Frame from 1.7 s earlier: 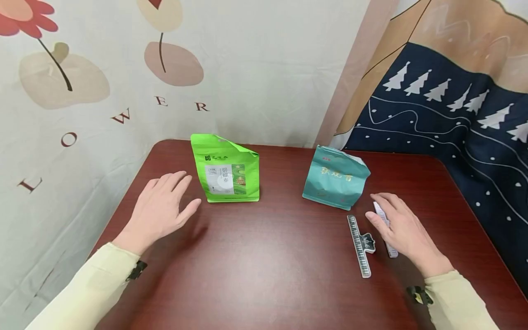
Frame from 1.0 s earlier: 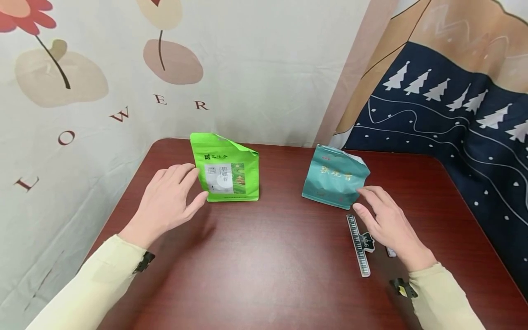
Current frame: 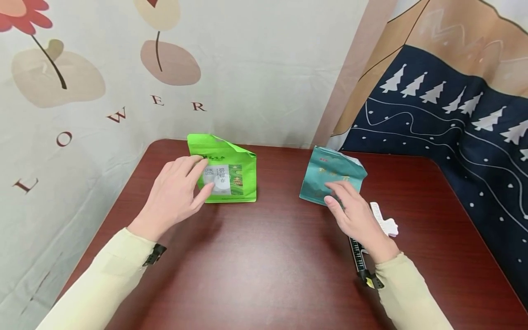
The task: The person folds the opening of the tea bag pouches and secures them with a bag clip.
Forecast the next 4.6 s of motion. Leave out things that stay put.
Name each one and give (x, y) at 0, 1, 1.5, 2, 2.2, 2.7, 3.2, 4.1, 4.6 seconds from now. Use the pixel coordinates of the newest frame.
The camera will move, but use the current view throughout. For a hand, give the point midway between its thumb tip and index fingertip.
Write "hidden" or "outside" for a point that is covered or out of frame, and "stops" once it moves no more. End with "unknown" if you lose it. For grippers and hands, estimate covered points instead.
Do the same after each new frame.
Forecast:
left hand: (200, 171) (207, 160) (210, 152) (215, 146) (217, 145) (221, 142) (225, 146) (232, 149) (235, 151)
right hand: (318, 192) (291, 187) (283, 183) (275, 180) (271, 179) (262, 176) (253, 169) (246, 166) (245, 165)

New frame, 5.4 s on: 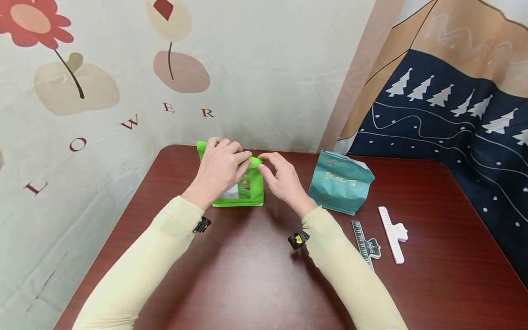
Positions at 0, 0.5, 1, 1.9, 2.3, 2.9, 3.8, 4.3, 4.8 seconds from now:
left hand: (243, 158) (242, 158) (242, 157) (239, 158) (233, 157) (228, 156) (226, 155) (223, 151) (224, 151)

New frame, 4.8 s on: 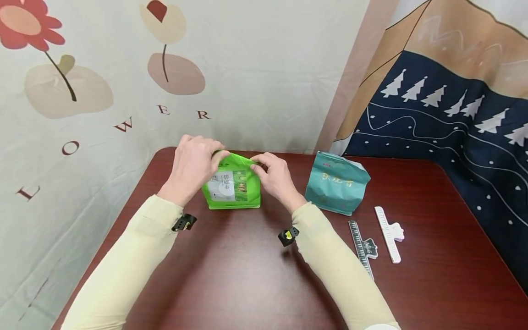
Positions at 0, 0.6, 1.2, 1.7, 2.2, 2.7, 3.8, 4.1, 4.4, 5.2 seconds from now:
right hand: (242, 165) (244, 166) (253, 168) (264, 173) (274, 180) (289, 187) (315, 204) (321, 206) (328, 209) (344, 217)

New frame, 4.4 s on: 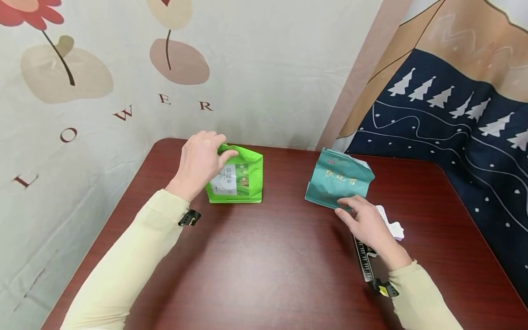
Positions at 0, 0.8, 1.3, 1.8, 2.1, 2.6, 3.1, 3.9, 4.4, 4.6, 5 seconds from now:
black piano-key bag clip: (362, 250) (362, 250) (362, 250) (363, 250) (362, 249) (361, 249) (361, 248) (361, 241) (358, 234) (355, 230) (348, 222)
right hand: (331, 207) (346, 215) (355, 224) (357, 235) (356, 238) (360, 241) (361, 242) (355, 236) (351, 229) (349, 225) (341, 212)

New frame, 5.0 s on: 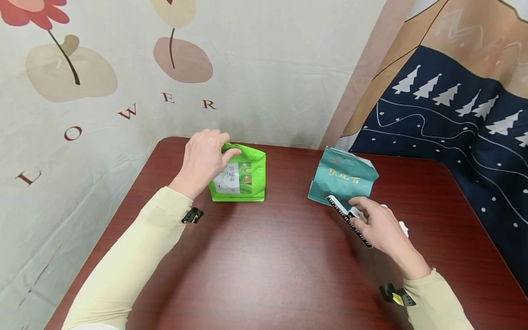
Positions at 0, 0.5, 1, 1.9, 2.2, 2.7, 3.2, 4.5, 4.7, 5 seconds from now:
black piano-key bag clip: (351, 220) (344, 212) (337, 203) (319, 191) (313, 186) (304, 181) (299, 174) (286, 162) stops
left hand: (223, 154) (224, 154) (223, 154) (232, 148) (235, 150) stops
right hand: (344, 211) (340, 206) (333, 200) (316, 187) (309, 183) (300, 178) (294, 171) (281, 158) stops

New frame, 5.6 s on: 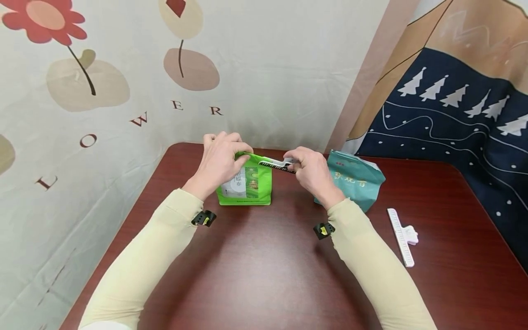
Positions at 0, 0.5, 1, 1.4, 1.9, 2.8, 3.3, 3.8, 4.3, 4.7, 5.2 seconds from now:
black piano-key bag clip: (285, 165) (281, 163) (280, 164) (279, 163) (278, 163) (271, 162) (271, 161) (266, 160) stops
left hand: (244, 156) (244, 156) (239, 152) (229, 150) stops
right hand: (282, 160) (277, 160) (276, 161) (275, 160) (273, 160) (267, 158) (266, 157) (263, 156) stops

